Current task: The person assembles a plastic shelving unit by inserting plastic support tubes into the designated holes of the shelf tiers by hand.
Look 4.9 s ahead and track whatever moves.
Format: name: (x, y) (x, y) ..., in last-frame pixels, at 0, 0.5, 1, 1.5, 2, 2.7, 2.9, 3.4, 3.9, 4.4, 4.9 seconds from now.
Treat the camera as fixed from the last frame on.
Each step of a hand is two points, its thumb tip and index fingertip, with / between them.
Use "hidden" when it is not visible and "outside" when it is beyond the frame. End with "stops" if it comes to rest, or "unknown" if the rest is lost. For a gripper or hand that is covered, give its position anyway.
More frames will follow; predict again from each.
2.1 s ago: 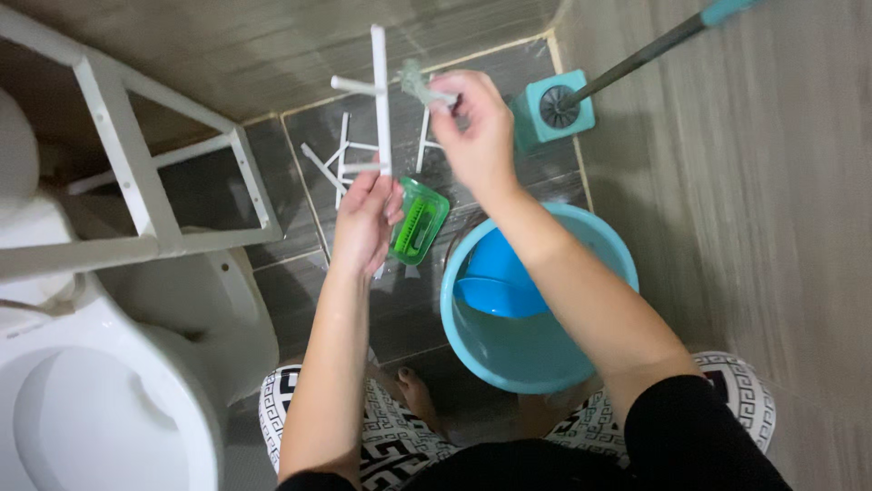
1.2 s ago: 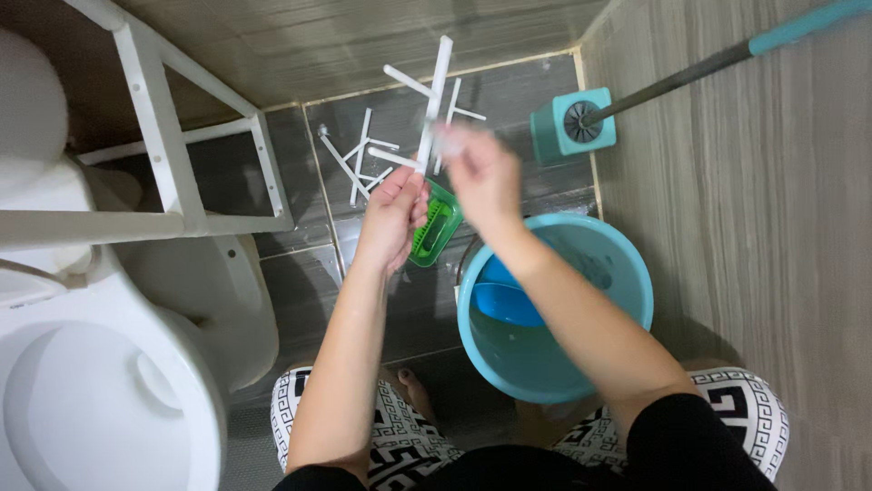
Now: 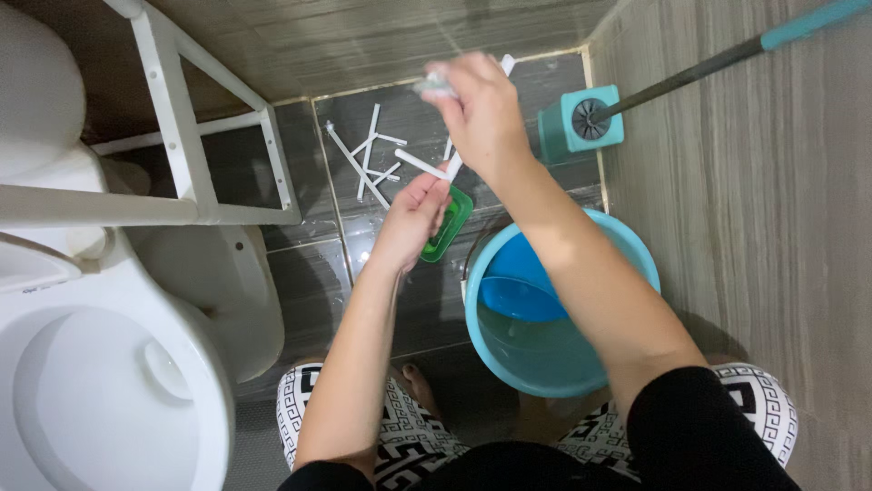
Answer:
white plastic support bar with two prongs: (474, 128) (445, 104) (439, 109) (436, 119) (441, 119) (448, 132) (445, 131) (445, 116) (429, 127) (414, 143) (369, 157)
small pale green scouring pad: (436, 86) (422, 161) (409, 158) (426, 143) (439, 135) (462, 95) (468, 75) (450, 102) (428, 144) (405, 142) (422, 167)
left hand: (442, 184)/(454, 170) (428, 185)/(439, 179) (422, 183)/(431, 185) (407, 171)/(419, 181) (423, 180)/(422, 184) (426, 188)/(424, 190) (425, 189)/(424, 193) (423, 177)/(440, 196) (410, 171)/(430, 191) (376, 150)/(364, 135) (303, 138)/(325, 142)
right hand: (435, 92)/(431, 67) (430, 168)/(413, 137) (422, 166)/(402, 133) (426, 151)/(419, 136) (452, 122)/(450, 99) (452, 104)/(447, 94) (463, 74)/(453, 71) (452, 111)/(439, 104) (426, 155)/(418, 143) (411, 152)/(403, 132) (430, 174)/(410, 149)

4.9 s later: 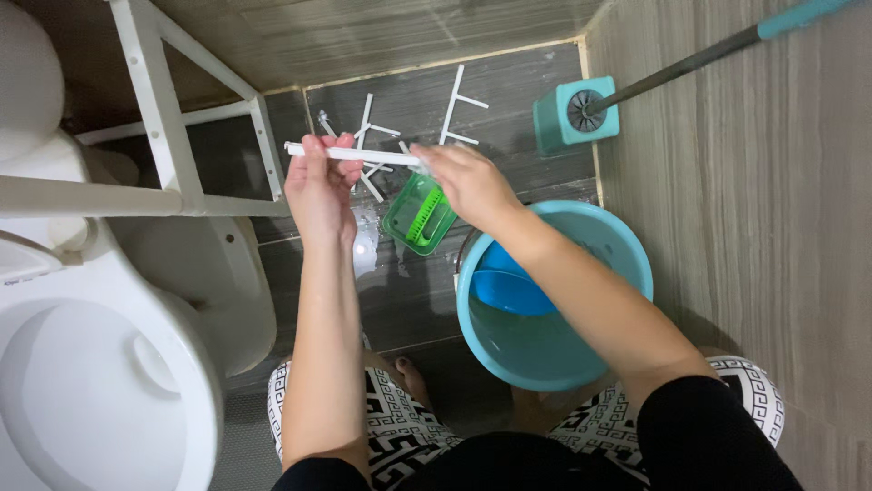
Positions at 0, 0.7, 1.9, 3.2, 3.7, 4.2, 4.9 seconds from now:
white plastic support bar with two prongs: (371, 155) (387, 155) (374, 152) (429, 110) (437, 101) (449, 114) (465, 111)
white plastic support bar with two prongs: (354, 162) (354, 162) (354, 162) (354, 162) (319, 142) (330, 96) (315, 124)
small pale green scouring pad: (424, 164) (416, 157) (453, 145) (481, 110) (487, 116) (449, 119) (498, 123)
left hand: (304, 137)/(326, 141) (346, 143)/(365, 138) (342, 157)/(312, 134) (344, 191)/(352, 203) (357, 190)/(352, 196) (373, 193)/(368, 191) (382, 193)/(381, 183)
right hand: (432, 171)/(411, 146) (402, 178)/(438, 158) (449, 144)/(436, 132) (483, 103)/(475, 99) (487, 105)/(481, 103) (453, 124)/(452, 111) (501, 129)/(505, 117)

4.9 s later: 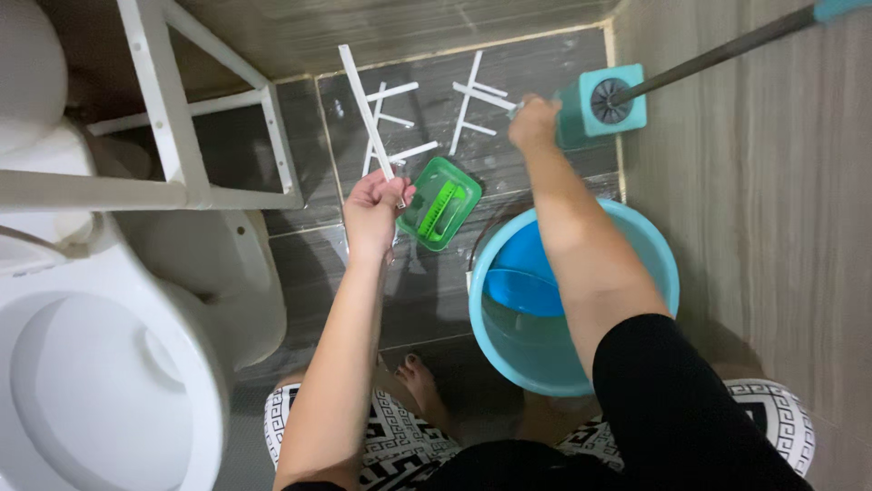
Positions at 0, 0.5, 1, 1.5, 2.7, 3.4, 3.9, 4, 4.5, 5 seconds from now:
white plastic support bar with two prongs: (369, 120) (373, 119) (384, 112) (415, 99) (443, 124) (417, 102) (465, 109) (446, 105) (461, 120) (462, 109)
small pale green scouring pad: (518, 110) (523, 112) (472, 74) (432, 159) (467, 136) (455, 117) (446, 119) (449, 125) (481, 55) (508, 31)
left hand: (396, 179)/(396, 169) (400, 176)/(400, 167) (409, 171)/(407, 162) (418, 180)/(421, 160) (404, 177)/(404, 160) (406, 170)/(398, 162) (447, 181)/(456, 171) (437, 173)/(445, 163) (440, 188)/(452, 173) (426, 178)/(428, 152)
right hand: (521, 116)/(525, 104) (530, 99)/(535, 96) (482, 94)/(467, 67) (434, 164)/(432, 153) (458, 125)/(456, 131) (469, 117)/(454, 116) (456, 111)/(444, 104) (458, 118)/(453, 106) (489, 97)/(458, 55) (518, 49)/(486, 3)

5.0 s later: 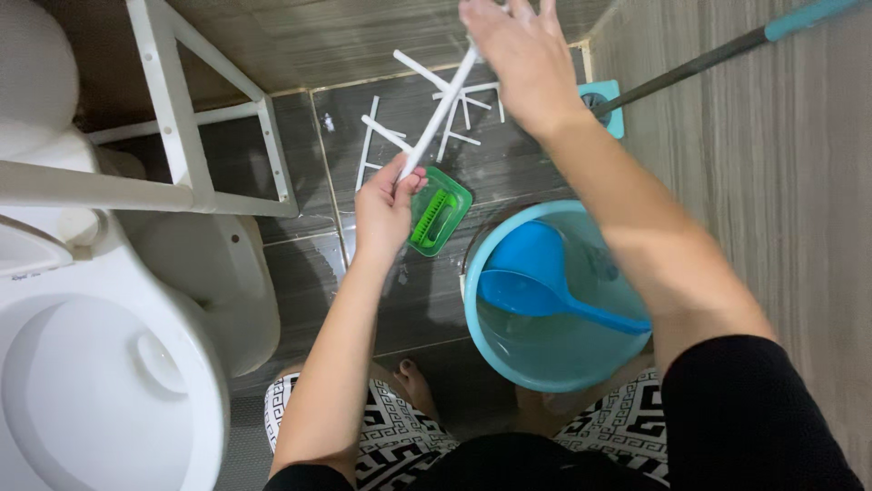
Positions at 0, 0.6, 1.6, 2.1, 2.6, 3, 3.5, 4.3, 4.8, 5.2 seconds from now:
white plastic support bar with two prongs: (444, 106) (424, 111) (332, 164) (348, 157) (316, 129) (419, 69) (443, 107) stops
white plastic support bar with two prongs: (367, 143) (367, 143) (367, 143) (367, 143) (367, 143) (367, 143) (348, 104) (350, 89) (379, 109) (348, 125)
small pale green scouring pad: (485, 30) (472, 76) (422, 157) (426, 180) (452, 133) (452, 93) (433, 116) (437, 114) (380, 146) (370, 121)
left hand: (414, 178)/(414, 153) (420, 176)/(417, 154) (309, 148)/(324, 139) (367, 148)/(355, 126) (311, 122)/(287, 108) (396, 107)/(383, 53) (329, 157)/(309, 148) (333, 138)/(320, 137) (398, 185)/(394, 163) (394, 179)/(386, 151)
right hand: (496, 47)/(462, 4) (463, 95)/(480, 42) (413, 163)/(419, 149) (409, 182)/(416, 196) (422, 135)/(452, 147) (456, 103)/(456, 82) (444, 114)/(442, 98) (442, 115)/(443, 100) (388, 177)/(368, 161) (393, 152)/(374, 135)

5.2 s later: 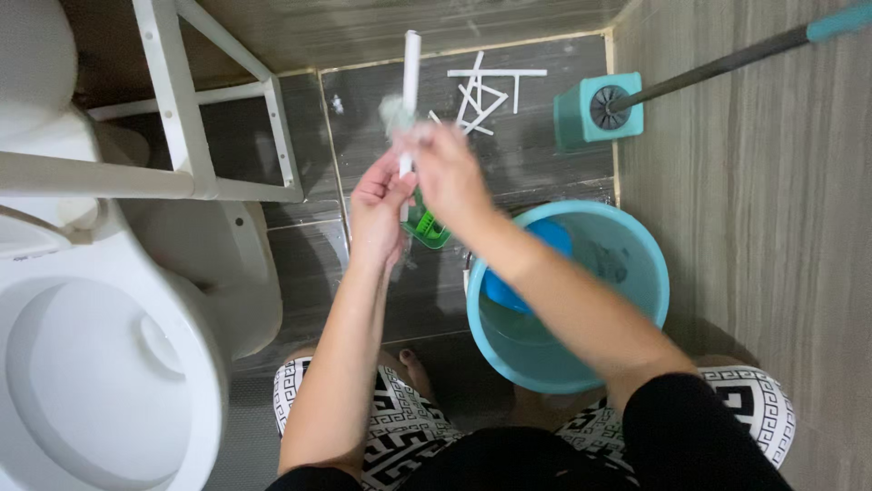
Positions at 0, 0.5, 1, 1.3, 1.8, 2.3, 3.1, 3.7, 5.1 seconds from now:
white plastic support bar with two prongs: (409, 120) (408, 131) (390, 128) (408, 123) (363, 111) (343, 110) (370, 146) (368, 143) (476, 93)
small pale green scouring pad: (398, 116) (414, 81) (460, 54) (420, 103) (404, 103) (442, 126) (388, 162) hidden (478, 106)
left hand: (416, 178)/(409, 148) (420, 179)/(417, 147) (404, 168)/(414, 148) (406, 170)/(414, 150) (364, 144)/(378, 139) (352, 143)/(362, 136) (352, 155)/(386, 138) (391, 161)/(404, 160) (434, 143)/(397, 80)
right hand: (419, 150)/(401, 131) (420, 95)/(429, 66) (458, 84)/(463, 83) (436, 108)/(428, 85) (420, 140)/(408, 93) (454, 150)/(425, 127) (384, 192)/(371, 179) (405, 182)/(401, 161) (490, 118)/(486, 103)

